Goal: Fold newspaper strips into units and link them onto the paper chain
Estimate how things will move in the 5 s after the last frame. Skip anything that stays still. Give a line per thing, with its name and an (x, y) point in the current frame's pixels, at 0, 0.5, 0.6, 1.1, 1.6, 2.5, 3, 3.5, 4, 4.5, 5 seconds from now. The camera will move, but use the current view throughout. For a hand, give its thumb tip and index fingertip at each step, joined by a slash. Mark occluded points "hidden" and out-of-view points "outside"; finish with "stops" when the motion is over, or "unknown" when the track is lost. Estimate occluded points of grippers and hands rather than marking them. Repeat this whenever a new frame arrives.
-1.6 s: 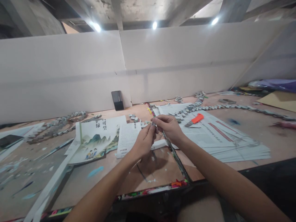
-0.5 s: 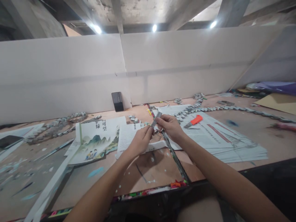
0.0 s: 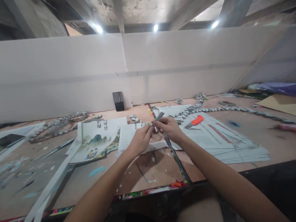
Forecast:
folded newspaper strip: (158, 119) (159, 117) (160, 117) (161, 117) (162, 116) (165, 114) (169, 112) (168, 112) (167, 110) (166, 111) (159, 121)
left hand: (154, 127)/(155, 134) (154, 127)/(154, 136) (154, 127)/(154, 135) (154, 127)/(156, 134) (154, 127)/(156, 135) (155, 127)/(155, 137) (156, 127)/(158, 133) (155, 127)/(159, 131) (157, 132)/(163, 129) (157, 133)/(162, 135) (147, 139)/(153, 141)
right hand: (153, 122)/(155, 128) (154, 121)/(156, 128) (154, 121)/(156, 127) (154, 123)/(153, 125) (157, 119)/(159, 125) (155, 123)/(156, 126) (159, 117)/(161, 121) (157, 119)/(158, 124) (159, 117)/(158, 121) (161, 114)/(159, 118) (170, 107)/(168, 110)

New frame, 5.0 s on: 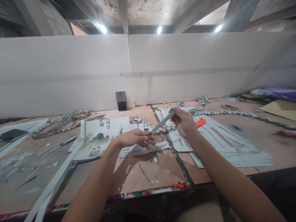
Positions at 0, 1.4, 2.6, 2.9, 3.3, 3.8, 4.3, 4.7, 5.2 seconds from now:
folded newspaper strip: (163, 122) (158, 125) (159, 122) (158, 124) (158, 124) (158, 123) (161, 118) (165, 118) (154, 122)
left hand: (151, 139)/(156, 142) (157, 126)/(160, 132) (156, 126)/(157, 131) (157, 127)/(159, 132) (156, 130)/(156, 136) (157, 129)/(157, 133) (147, 129)/(149, 131) (137, 119)/(139, 123) (153, 124)/(155, 124)
right hand: (175, 109)/(172, 112) (161, 119)/(161, 124) (160, 123)/(159, 126) (158, 126)/(159, 131) (160, 122)/(162, 127) (156, 127)/(155, 130) (169, 113)/(169, 117) (173, 112)/(173, 115) (157, 124)/(156, 124)

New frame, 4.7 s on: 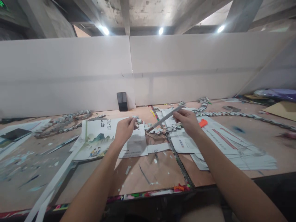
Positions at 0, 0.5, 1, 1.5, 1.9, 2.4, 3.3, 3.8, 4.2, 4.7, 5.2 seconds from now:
folded newspaper strip: (165, 118) (153, 123) (155, 125) (155, 128) (155, 135) (154, 133) (153, 122) (155, 121) (155, 121) (155, 122) (154, 124)
left hand: (137, 120)/(139, 124) (153, 125)/(155, 125) (155, 126)/(156, 127) (154, 127)/(156, 126) (152, 130)/(154, 128) (158, 130)/(159, 129) (149, 122)/(150, 125) (148, 122)/(151, 124) (147, 122)/(150, 124) (147, 122)/(150, 123) (146, 122)/(148, 125)
right hand: (173, 112)/(173, 115) (157, 125)/(155, 125) (155, 126)/(155, 126) (154, 127)/(156, 126) (155, 126)/(157, 127) (159, 124)/(156, 124) (160, 123)/(161, 124) (163, 122)/(161, 124) (162, 123)/(162, 124) (163, 124)/(163, 125) (161, 126)/(161, 128)

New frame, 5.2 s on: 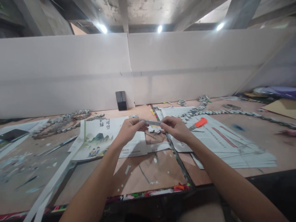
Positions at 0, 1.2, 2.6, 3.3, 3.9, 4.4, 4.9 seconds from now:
folded newspaper strip: (154, 123) (147, 120) (145, 131) (150, 121) (149, 120) (147, 125) (144, 128)
left hand: (145, 122)/(148, 124) (151, 123)/(156, 125) (142, 117)/(146, 120) (154, 125)/(159, 132) (151, 122)/(158, 126) (146, 119)/(152, 119) (140, 115)/(147, 116)
right hand: (161, 125)/(161, 127) (149, 129)/(151, 139) (145, 139)/(148, 148) (149, 130)/(152, 141) (149, 130)/(149, 142) (146, 135)/(148, 146) (145, 136)/(148, 146)

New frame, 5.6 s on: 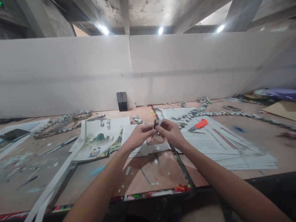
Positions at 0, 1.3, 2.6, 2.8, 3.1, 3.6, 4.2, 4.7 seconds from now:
folded newspaper strip: (155, 125) (159, 114) (156, 120) (156, 124) (157, 116) (166, 118) (169, 123) (171, 124)
left hand: (157, 130)/(161, 128) (154, 127)/(156, 126) (156, 129)/(155, 126) (155, 125)/(154, 123) (156, 126)/(157, 127) (157, 126)/(156, 128) (157, 127)/(157, 128) (158, 126)/(158, 126)

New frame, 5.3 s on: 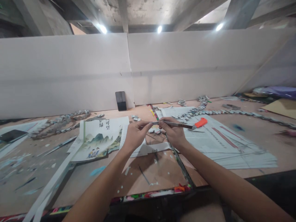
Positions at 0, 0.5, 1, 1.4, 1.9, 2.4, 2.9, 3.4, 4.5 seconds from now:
folded newspaper strip: (170, 123) (163, 113) (161, 121) (150, 128) (144, 124) (142, 125) (143, 127) (151, 123) (148, 131)
left hand: (153, 124)/(154, 125) (145, 114)/(144, 121) (147, 121)/(147, 125) (143, 118)/(140, 122) (142, 117)/(143, 122) (141, 117)/(141, 120) (144, 119)/(144, 121) (152, 129)/(153, 132) (150, 125)/(155, 127)
right hand: (160, 122)/(159, 123) (153, 113)/(154, 115) (152, 120)/(153, 121) (150, 132)/(146, 128) (151, 133)/(141, 132) (150, 135)/(141, 133) (151, 131)/(146, 129) (153, 119)/(155, 122) (153, 127)/(151, 129)

